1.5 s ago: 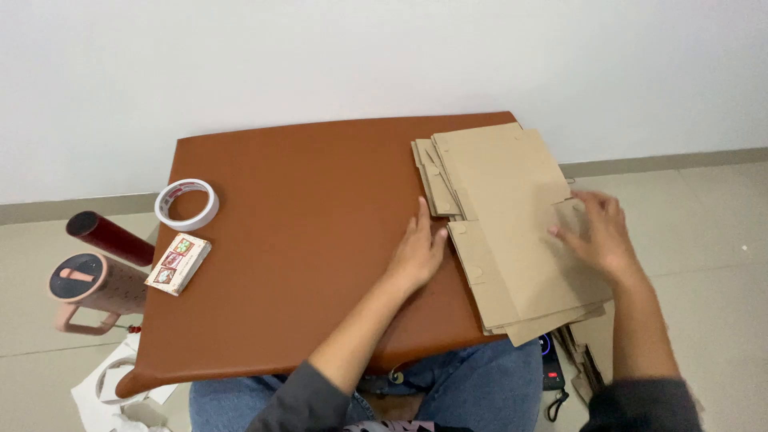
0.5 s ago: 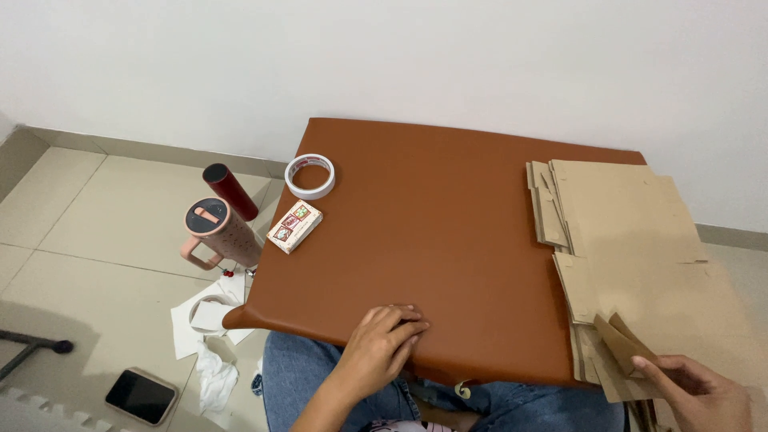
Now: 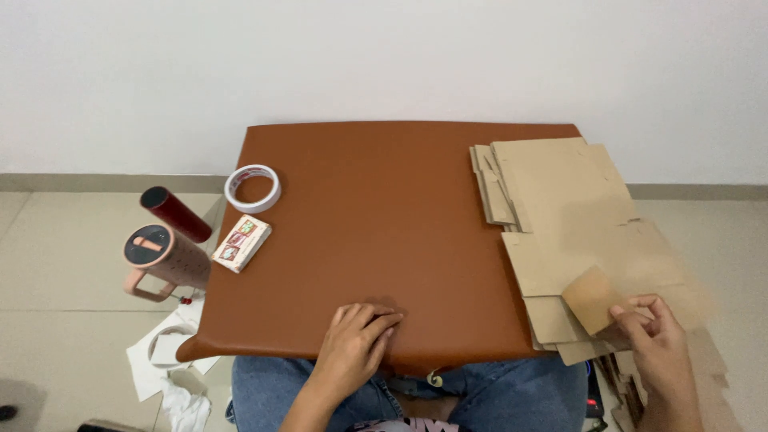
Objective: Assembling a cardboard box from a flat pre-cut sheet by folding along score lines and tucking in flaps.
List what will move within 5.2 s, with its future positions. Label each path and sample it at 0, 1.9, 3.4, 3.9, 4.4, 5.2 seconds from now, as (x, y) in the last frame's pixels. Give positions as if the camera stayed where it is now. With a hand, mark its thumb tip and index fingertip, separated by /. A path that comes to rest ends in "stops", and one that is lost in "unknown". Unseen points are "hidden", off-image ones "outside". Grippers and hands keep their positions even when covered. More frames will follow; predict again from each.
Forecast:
pre-cut brown cardboard box sheet: (581, 238) hidden (389, 273) (389, 263) stops
left hand: (390, 328)/(402, 317) (563, 238)/(578, 203) (344, 312)/(331, 259) (341, 325)/(325, 315) (339, 323)/(334, 299) (361, 363)/(354, 292)

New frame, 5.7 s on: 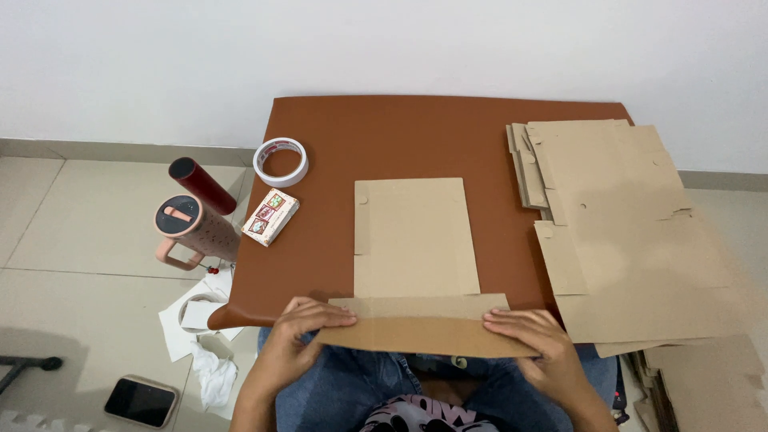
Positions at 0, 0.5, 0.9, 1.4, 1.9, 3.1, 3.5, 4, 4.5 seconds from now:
pre-cut brown cardboard box sheet: (416, 270) (415, 251) (416, 250) (412, 249) (415, 275) (413, 266) (407, 253) stops
left hand: (329, 330)/(355, 320) (349, 272)/(333, 254) (356, 278)/(363, 258) (362, 268)/(350, 225) (366, 263)/(360, 240) (361, 271)/(356, 255) (365, 262)/(352, 237) (356, 263)/(368, 246) (357, 262)/(368, 245)
right hand: (514, 345)/(487, 321) (477, 275)/(508, 236) (404, 293)/(421, 253) (441, 279)/(449, 236) (463, 273)/(483, 220) (461, 270)/(473, 273) (452, 260)/(469, 223) (355, 306)/(371, 257) (388, 253)/(396, 220)

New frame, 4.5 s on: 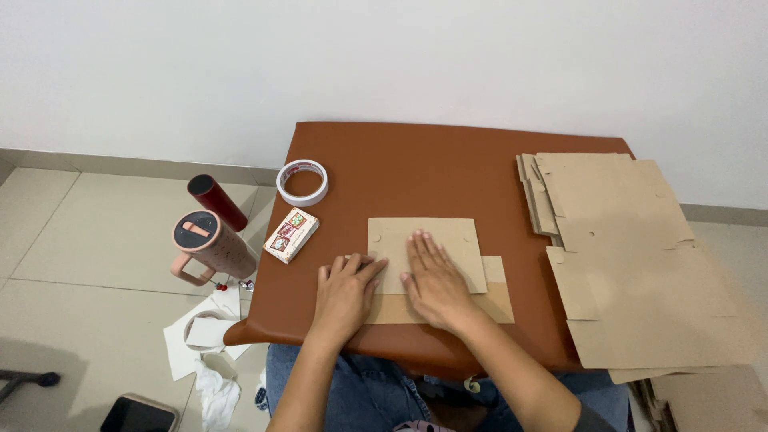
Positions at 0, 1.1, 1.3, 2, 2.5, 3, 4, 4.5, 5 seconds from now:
pre-cut brown cardboard box sheet: (426, 274) (426, 280) (428, 280) (425, 278) (422, 269) (416, 275) (418, 277) (400, 273) (381, 271)
left hand: (375, 282)/(385, 266) (384, 262)/(382, 231) (381, 262)/(381, 221) (377, 237)/(378, 230) (323, 266)/(325, 265) (316, 312)/(311, 290) (326, 284)/(317, 275) (285, 293)/(277, 281) (369, 321)/(371, 286)
right hand: (405, 274)/(412, 242) (411, 265)/(401, 240) (393, 265)/(382, 236) (409, 354)/(408, 318) (472, 315)/(473, 293) (485, 308)/(483, 284) (481, 353)/(461, 315) (501, 372)/(492, 320) (496, 348)/(479, 323)

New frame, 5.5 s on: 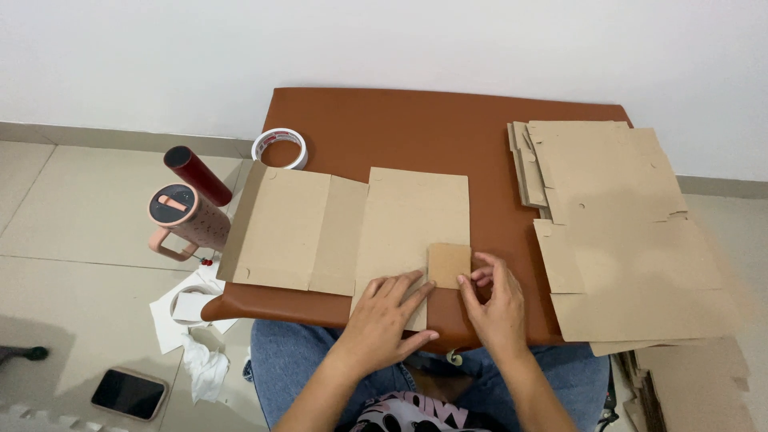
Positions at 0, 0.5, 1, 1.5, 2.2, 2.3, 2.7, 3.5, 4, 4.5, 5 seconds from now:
pre-cut brown cardboard box sheet: (354, 238) (353, 237) (352, 234) (377, 250) (380, 245) (380, 246) (378, 245) (408, 247) stops
left hand: (439, 334)/(435, 282) (424, 341)/(427, 278) (380, 306)/(400, 289) (412, 271)/(410, 259) (367, 311)/(371, 277) (357, 296)/(360, 273) (345, 296)/(358, 281) (338, 302)/(342, 293) (342, 293)/(319, 280) (339, 278)/(316, 276) (305, 317)/(295, 300)
right hand: (463, 280)/(475, 261) (434, 311)/(428, 281) (450, 307)/(443, 283) (458, 321)/(452, 283) (403, 321)/(395, 289) (405, 321)/(394, 290) (383, 328)/(372, 294) (393, 337)/(379, 301) (349, 345)/(333, 309) (352, 350)/(332, 323) (528, 296)/(532, 259)

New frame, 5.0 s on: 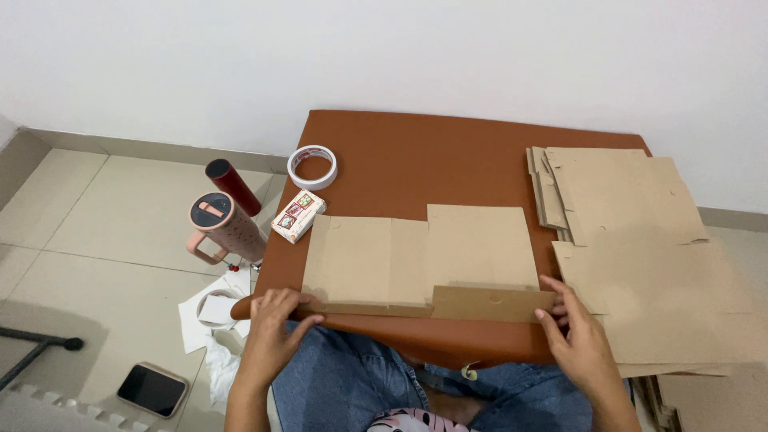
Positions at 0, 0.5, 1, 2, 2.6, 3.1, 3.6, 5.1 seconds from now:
pre-cut brown cardboard box sheet: (426, 264) (440, 255) (431, 239) (434, 240) (434, 239) (433, 238) (430, 239) (424, 234)
left hand: (326, 319)/(318, 302) (332, 198)/(337, 193) (425, 309)/(401, 262) (430, 321)/(445, 290) (436, 326)/(444, 289) (435, 326)/(443, 290) (435, 325)/(442, 291) (442, 311)/(439, 264)
right hand: (542, 312)/(546, 276) (489, 355)/(492, 322) (457, 334)/(471, 294) (465, 326)/(457, 300) (468, 307)/(505, 282) (468, 302)/(510, 262) (486, 286)/(514, 257) (447, 257)/(445, 238)

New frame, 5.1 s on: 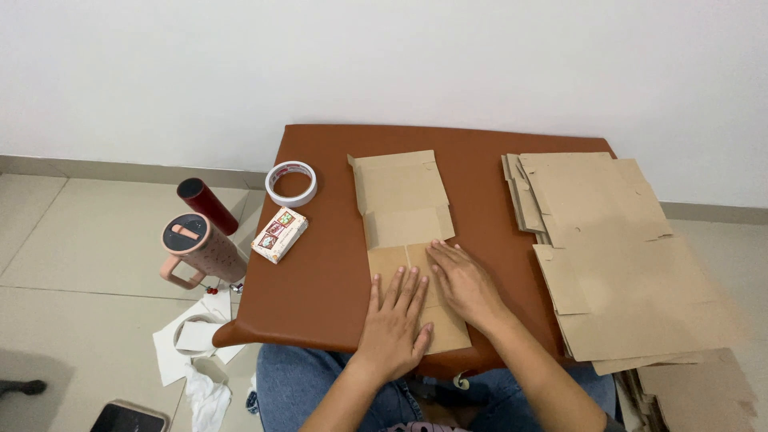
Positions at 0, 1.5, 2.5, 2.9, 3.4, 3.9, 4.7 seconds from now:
pre-cut brown cardboard box sheet: (409, 247) (407, 250) (404, 252) (402, 254) (404, 268) (411, 264) (414, 266)
small white pack with cartoon pictures: (280, 234) (280, 234) (280, 234) (280, 234) (280, 234) (260, 254) (260, 313)
left hand: (432, 324)/(426, 277) (449, 311)/(429, 244) (450, 311)/(427, 247) (459, 286)/(426, 243) (440, 315)/(447, 285) (242, 290)/(250, 226) (245, 338)/(246, 298)
right hand: (433, 268)/(430, 249) (422, 217)/(421, 195) (437, 167)/(446, 146) (443, 389)/(460, 333) (494, 360)/(513, 307) (500, 346)/(518, 299) (506, 343)/(517, 307)

